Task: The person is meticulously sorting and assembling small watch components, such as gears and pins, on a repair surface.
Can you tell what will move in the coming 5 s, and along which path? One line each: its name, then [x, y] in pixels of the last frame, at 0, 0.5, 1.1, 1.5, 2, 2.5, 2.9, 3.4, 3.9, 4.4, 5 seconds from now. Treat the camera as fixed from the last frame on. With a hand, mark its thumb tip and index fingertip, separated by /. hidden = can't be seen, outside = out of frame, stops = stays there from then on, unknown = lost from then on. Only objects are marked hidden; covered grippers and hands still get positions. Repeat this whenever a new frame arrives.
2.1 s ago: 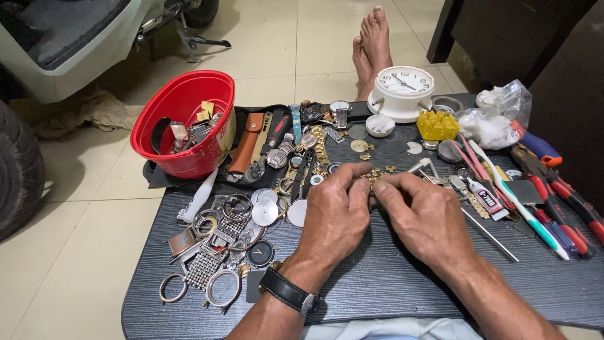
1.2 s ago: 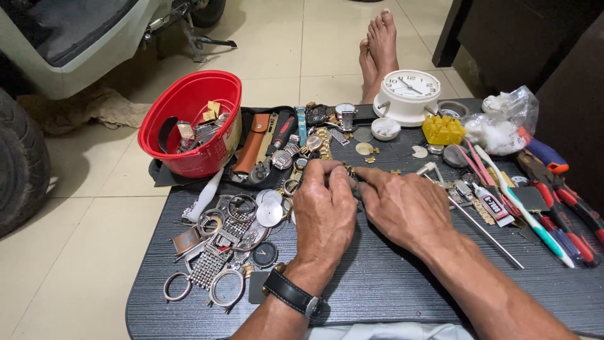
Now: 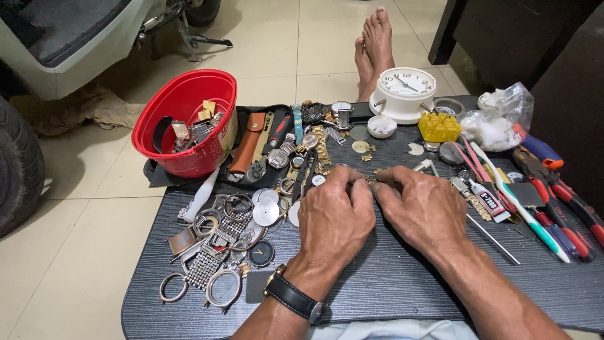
gold watch bracelet section: [370, 181] [369, 182] [365, 180] [376, 186] [378, 186] [379, 190] [379, 187] [358, 174] stops
left hand: [354, 184]/[360, 185] [353, 186]/[360, 185] [353, 187]/[361, 188] [360, 188]/[368, 190] [364, 192]/[370, 196] [361, 194]/[368, 202] [366, 195]/[370, 201] [348, 181]/[356, 186] [352, 183]/[357, 189] stops
right hand: [387, 187]/[384, 181] [383, 193]/[385, 189] [407, 174]/[407, 170] [388, 185]/[389, 170] [387, 188]/[383, 173] [396, 187]/[398, 163] [389, 192]/[384, 179] [393, 191]/[389, 182] [386, 194]/[380, 186] [382, 197]/[378, 191] [390, 191]/[381, 185]

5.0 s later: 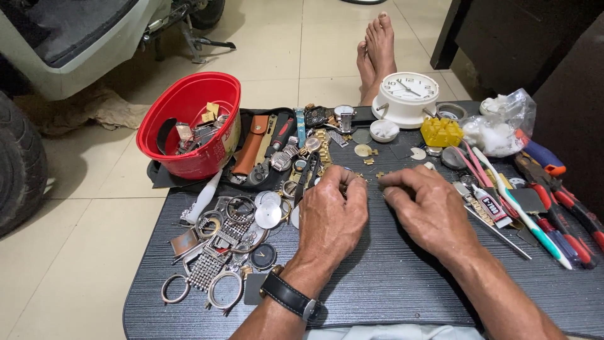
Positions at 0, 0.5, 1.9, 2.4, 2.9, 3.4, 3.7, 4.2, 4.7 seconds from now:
gold watch bracelet section: [361, 177] [361, 176] [362, 178] [372, 175] [378, 179] [378, 181] [378, 182] [379, 183] [385, 192]
left hand: [356, 183]/[359, 192] [358, 184]/[361, 194] [352, 183]/[359, 193] [357, 179]/[369, 186] [364, 184]/[375, 188] [363, 184]/[374, 190] [364, 184]/[374, 190] [363, 183]/[376, 189] [376, 186]/[381, 198]
right hand: [392, 195]/[383, 188] [384, 200]/[376, 189] [389, 187]/[394, 172] [389, 184]/[392, 174] [391, 184]/[396, 175] [385, 190]/[396, 176] [385, 192]/[397, 178] [385, 191]/[398, 177] [395, 187]/[402, 173]

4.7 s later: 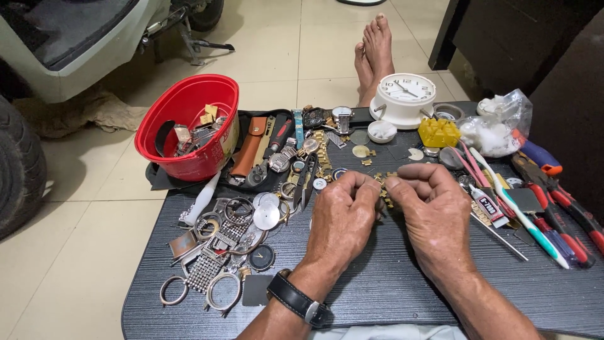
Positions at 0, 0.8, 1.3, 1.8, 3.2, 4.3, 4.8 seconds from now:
gold watch bracelet section: [382, 192] [382, 194] [378, 182] [377, 183] [373, 187] [365, 186] [370, 195]
left hand: [374, 186]/[379, 198] [372, 191]/[378, 205] [369, 177]/[376, 183] [370, 180]/[377, 183] [368, 181]/[377, 193] [358, 190]/[362, 191] [364, 196]/[365, 196]
right hand: [392, 187]/[399, 173] [392, 189]/[405, 173] [393, 189]/[403, 176] [389, 191]/[401, 178] [380, 193]/[373, 178] [404, 196]/[403, 189] [429, 187]/[430, 188]

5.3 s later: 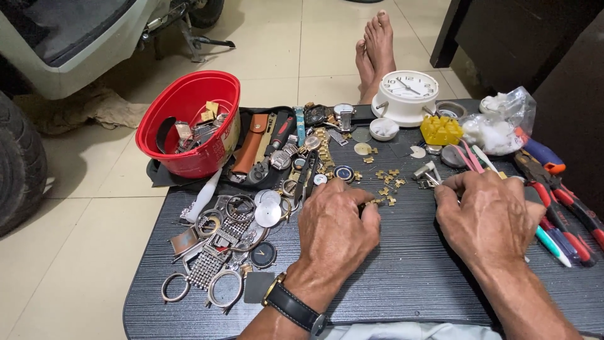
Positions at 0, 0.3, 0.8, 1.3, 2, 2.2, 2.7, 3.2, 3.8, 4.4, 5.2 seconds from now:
gold watch bracelet section: [376, 201] [374, 202] [375, 201] [375, 201] [376, 200] [377, 199] [376, 197] hidden hidden [360, 184] [354, 193]
small metal hammer: [429, 175] [431, 160] [399, 192] [394, 196] [393, 192] [393, 188] [396, 186] [405, 172] [402, 172] [401, 179] [402, 188]
left hand: [368, 206]/[370, 202] [368, 205]/[369, 199] [371, 205]/[368, 204] [372, 206]/[370, 202] [372, 206]/[368, 202] [372, 204]/[369, 203] [372, 204]/[368, 201] [370, 189]/[373, 180] [368, 190]/[370, 182] [368, 193]/[369, 170] [368, 195]/[370, 190]
right hand: [442, 192]/[449, 196] [445, 177]/[453, 179] [412, 203]/[415, 205] [411, 206]/[414, 211] [406, 206]/[409, 210] [407, 202]/[410, 207] [409, 202]/[412, 206] [420, 191]/[422, 196] [415, 193]/[417, 199] [413, 197]/[416, 201] [413, 197]/[424, 205]

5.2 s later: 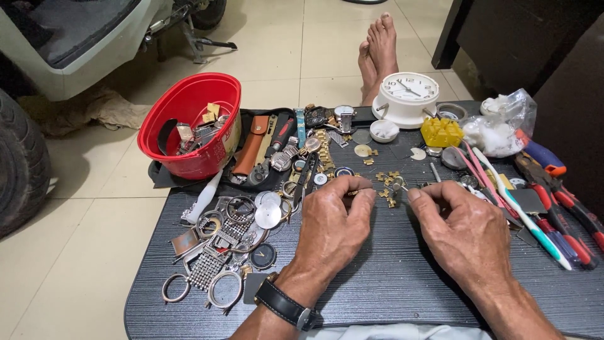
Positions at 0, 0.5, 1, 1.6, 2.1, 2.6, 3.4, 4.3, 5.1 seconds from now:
gold watch bracelet section: [355, 193] [359, 190] [377, 195] [373, 201] [370, 206] [374, 204] [373, 202] [373, 192] [379, 198]
small metal hammer: [402, 187] [402, 189] [400, 191] [391, 194] [387, 198] [396, 192] [407, 183] [430, 184] [488, 245]
left hand: [368, 195]/[370, 189] [366, 197]/[369, 178] [371, 197]/[374, 197] [364, 210]/[367, 189] [364, 210]/[359, 175] [365, 211]/[355, 173] [366, 211]/[372, 201] [373, 199]/[372, 200] [383, 210]/[382, 180]
right hand: [414, 197]/[425, 206] [414, 197]/[423, 206] [413, 200]/[420, 205] [407, 207]/[409, 210] [401, 212]/[403, 214] [409, 206]/[409, 206] [415, 198]/[420, 199] [444, 195]/[446, 191] [395, 208]/[399, 187]

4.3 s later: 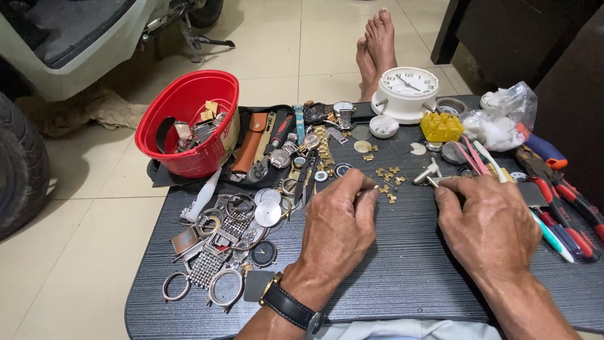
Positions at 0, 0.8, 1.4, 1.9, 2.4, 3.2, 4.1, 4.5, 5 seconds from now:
gold watch bracelet section: [374, 188] [379, 195] [361, 188] [359, 186] [357, 187] [363, 189] hidden hidden [387, 180]
small metal hammer: [431, 179] [492, 241] stops
left hand: [373, 195]/[372, 196] [384, 206]/[383, 176] [367, 193]/[368, 182] [360, 194]/[365, 176] [361, 193]/[367, 181] [363, 190]/[370, 183] [360, 181]/[374, 174] [350, 172]/[359, 168] [379, 193]/[380, 185]
right hand: [445, 190]/[447, 187] [396, 205]/[399, 184] [406, 195]/[406, 182] [388, 197]/[393, 193] [389, 205]/[391, 199] [388, 204]/[386, 195] [398, 198]/[390, 184] [398, 191]/[396, 180] [403, 187]/[405, 176]

